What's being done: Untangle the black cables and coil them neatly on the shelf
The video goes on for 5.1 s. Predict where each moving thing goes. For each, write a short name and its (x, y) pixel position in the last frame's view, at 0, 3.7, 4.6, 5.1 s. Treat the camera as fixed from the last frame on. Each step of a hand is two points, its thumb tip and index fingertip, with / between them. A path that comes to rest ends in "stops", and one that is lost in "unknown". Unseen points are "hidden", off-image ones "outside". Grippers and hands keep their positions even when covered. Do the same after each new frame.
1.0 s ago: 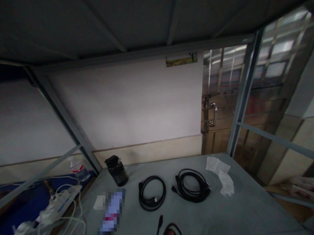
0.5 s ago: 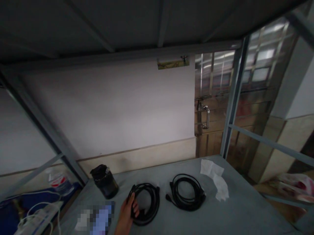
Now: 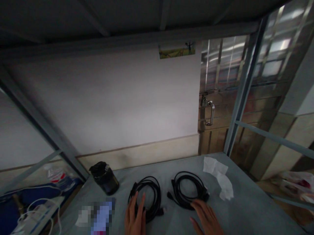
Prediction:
black cable: (189, 189) (157, 218) (144, 194) (144, 192)
black cable: (146, 198) (143, 188) hidden hidden
right hand: (192, 219)/(189, 208) outside (147, 210)/(147, 201) (149, 207)/(147, 201)

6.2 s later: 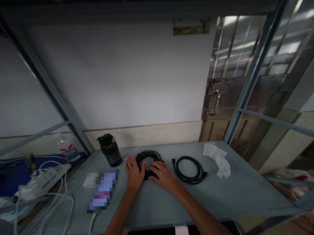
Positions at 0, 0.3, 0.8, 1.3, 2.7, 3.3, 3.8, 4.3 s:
thin black cable: (188, 170) (188, 170) (188, 168) (192, 167) (183, 163) (202, 155) (186, 164) (177, 166)
left hand: (144, 162)/(134, 155) (144, 162)/(139, 154) (145, 162)/(141, 155) (144, 162)/(141, 156) (166, 163)/(166, 166) (163, 161)/(165, 169) (166, 161)/(169, 163) (167, 161)/(172, 165)
right hand: (149, 179)/(148, 169) (170, 170)/(170, 160) (181, 181)/(187, 176) (184, 176)/(186, 176) (183, 171)/(178, 170) unknown

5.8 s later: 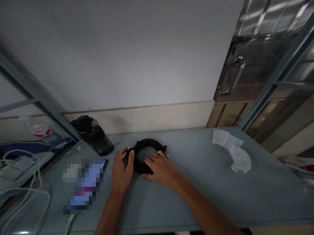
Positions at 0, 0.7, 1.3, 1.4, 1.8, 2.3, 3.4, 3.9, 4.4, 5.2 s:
thin black cable: (146, 154) (189, 156) (192, 155) (192, 155) (192, 155) (192, 155) (192, 155) (192, 155) (188, 154) (191, 148)
left hand: (133, 152)/(129, 148) (136, 152)/(136, 152) (149, 139)/(151, 141) (150, 137)/(153, 140) (140, 139)/(146, 142) (130, 142)/(136, 144) (129, 142)/(136, 144) (128, 143)/(135, 144) (130, 142)/(137, 144) (132, 141)/(138, 143)
right hand: (138, 179)/(145, 166) (192, 170)/(196, 163) (214, 138)/(220, 152) (213, 138)/(220, 152) (211, 139)/(219, 153) (212, 140)/(220, 155) (212, 140)/(220, 155) (199, 153)/(209, 155) (188, 181)/(193, 164) (190, 158)/(195, 160)

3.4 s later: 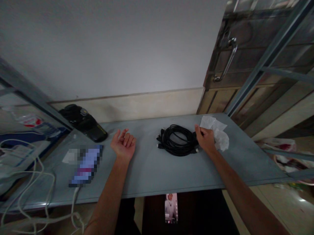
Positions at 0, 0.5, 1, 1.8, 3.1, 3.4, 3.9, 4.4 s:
thin black cable: (178, 139) (178, 139) (176, 138) (178, 133) (146, 132) (147, 129) (144, 129) (176, 114)
left hand: (120, 130)/(126, 131) (119, 131)/(126, 131) (121, 129)/(128, 130) (122, 128)/(128, 130) (134, 132)/(137, 130) (123, 130)/(130, 129) (127, 129)/(129, 130) (129, 128)/(130, 129)
right hand: (195, 126)/(202, 138) (184, 137)/(193, 138) (173, 159)/(179, 147) (176, 141)/(182, 143) (136, 144)/(138, 140) (143, 133)/(144, 137) (163, 114)/(165, 122) (225, 105)/(222, 106)

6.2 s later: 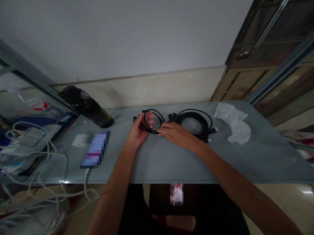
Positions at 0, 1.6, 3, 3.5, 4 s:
thin black cable: (151, 121) (144, 123) stops
black cable: (192, 125) (192, 125) (190, 128) (189, 126) (235, 106)
left hand: (142, 113)/(151, 113) (136, 121)/(128, 116) unknown
right hand: (159, 134)/(155, 135) (161, 133)/(159, 133) (170, 131)/(169, 130) (193, 137)/(193, 137) outside/(268, 126)

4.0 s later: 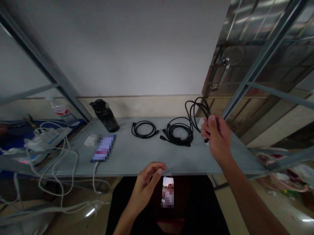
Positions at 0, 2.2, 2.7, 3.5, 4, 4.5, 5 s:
black cable: (199, 116) hidden (166, 162) (147, 142) (144, 127) (146, 129) (147, 129)

